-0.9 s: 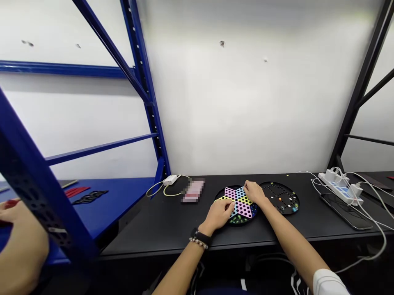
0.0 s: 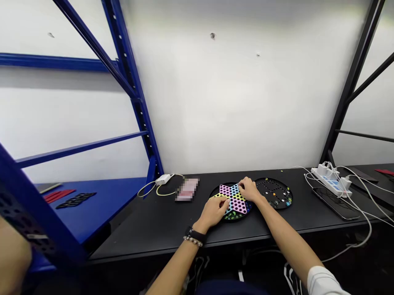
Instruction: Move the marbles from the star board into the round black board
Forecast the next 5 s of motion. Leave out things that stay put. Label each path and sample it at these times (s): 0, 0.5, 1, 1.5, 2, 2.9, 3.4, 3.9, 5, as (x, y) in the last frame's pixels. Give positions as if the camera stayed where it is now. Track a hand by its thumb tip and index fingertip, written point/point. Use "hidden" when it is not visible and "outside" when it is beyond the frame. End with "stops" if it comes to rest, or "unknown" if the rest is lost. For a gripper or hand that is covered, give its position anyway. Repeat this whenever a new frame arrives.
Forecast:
right hand: (240, 185)/(239, 187) (282, 188)/(279, 194) (283, 206)/(279, 205) (287, 193)/(283, 194) (277, 196)/(276, 199) (256, 188)/(261, 193) (254, 190)/(256, 191) (254, 193)/(254, 192) (252, 189)/(252, 190)

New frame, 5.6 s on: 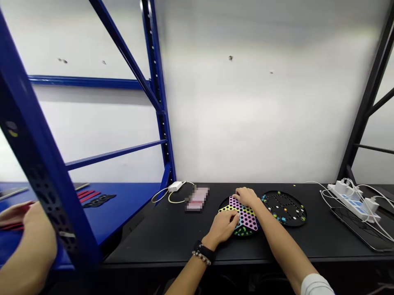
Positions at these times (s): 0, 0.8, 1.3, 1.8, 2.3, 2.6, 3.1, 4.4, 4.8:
handful of blue marbles: (280, 219) (280, 219) (280, 219) (280, 219) (281, 218) (281, 217) (284, 209) (279, 192) hidden
right hand: (234, 195)/(237, 196) (233, 196)/(233, 197) (235, 189)/(238, 192) (238, 192)/(238, 192) (254, 190)/(254, 192) (283, 220)/(283, 216) (280, 203)/(280, 202) (276, 183)/(276, 188) (261, 194)/(266, 195)

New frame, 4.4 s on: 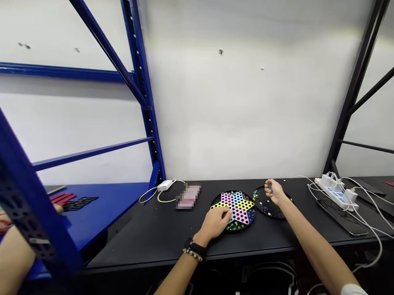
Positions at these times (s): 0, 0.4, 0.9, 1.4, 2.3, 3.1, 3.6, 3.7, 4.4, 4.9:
left hand: (231, 211)/(226, 222) (231, 211)/(227, 223) (231, 211)/(226, 223) (231, 211)/(226, 223) (231, 211)/(226, 223) (232, 211)/(227, 223) (232, 211)/(227, 223) (232, 210)/(228, 223) (222, 205)/(219, 216) (224, 205)/(221, 216)
right hand: (267, 180)/(267, 184) (253, 190)/(258, 191) (254, 193)/(256, 191) (256, 193)/(256, 191) (256, 194)/(256, 193) (266, 185)/(266, 191) (260, 189)/(260, 192) (265, 181)/(262, 186) (208, 199)/(212, 204) (208, 202)/(209, 202)

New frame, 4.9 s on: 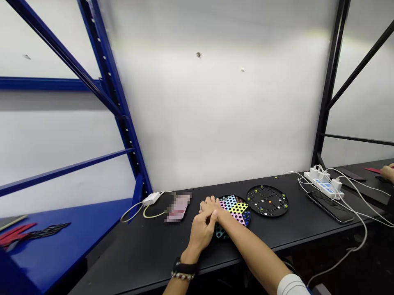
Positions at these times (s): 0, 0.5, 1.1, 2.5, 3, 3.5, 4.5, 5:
handful of yellow-green marbles: hidden hidden hidden (260, 207) (263, 197) (266, 186) hidden hidden
right hand: (200, 210)/(202, 210) (204, 210)/(200, 209) (203, 209)/(201, 204) (258, 189)/(260, 191) (245, 195)/(249, 200) (264, 172)/(263, 181) (282, 193)/(292, 203) (277, 206)/(286, 213)

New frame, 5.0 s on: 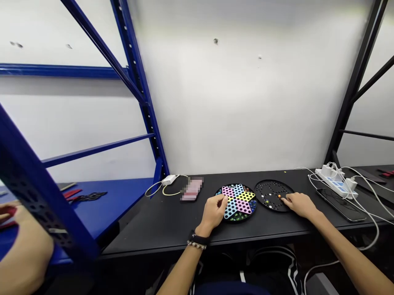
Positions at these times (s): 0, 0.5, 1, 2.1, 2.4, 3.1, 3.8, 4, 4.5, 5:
left hand: (226, 197)/(223, 210) (226, 197)/(220, 210) (226, 197)/(221, 210) (209, 196)/(212, 207) (210, 197)/(213, 208) (214, 196)/(215, 208) (216, 196)/(215, 208) (216, 196)/(216, 207) (214, 196)/(215, 208) (208, 197)/(214, 207)
right hand: (282, 199)/(290, 207) (281, 197)/(287, 204) (261, 196)/(267, 202) (226, 181)/(232, 187) (212, 203)/(212, 204) (248, 182)/(246, 181) (278, 176)/(273, 178) (276, 190)/(280, 193) (256, 180)/(258, 185) (211, 204)/(212, 207)

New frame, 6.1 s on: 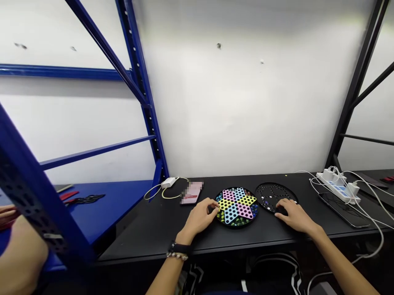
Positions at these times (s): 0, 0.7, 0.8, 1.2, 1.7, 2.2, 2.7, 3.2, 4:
round black board with printed face: (276, 199) (274, 188) (275, 187) (270, 188) (254, 188) (243, 195) (233, 205) stops
left hand: (218, 209)/(219, 209) (215, 214)/(220, 212) (221, 213)/(225, 211) (224, 214)/(222, 216) (224, 216)/(223, 217) (212, 206)/(213, 207) (212, 203)/(214, 199) (220, 212)/(218, 200) (218, 210)/(218, 200)
right hand: (277, 213)/(277, 211) (300, 177)/(299, 182) (298, 178)/(297, 183) (296, 177)/(295, 182) (275, 177)/(276, 182) (262, 181)/(263, 183) (246, 198)/(247, 194) (240, 212)/(242, 195) (247, 200)/(249, 193)

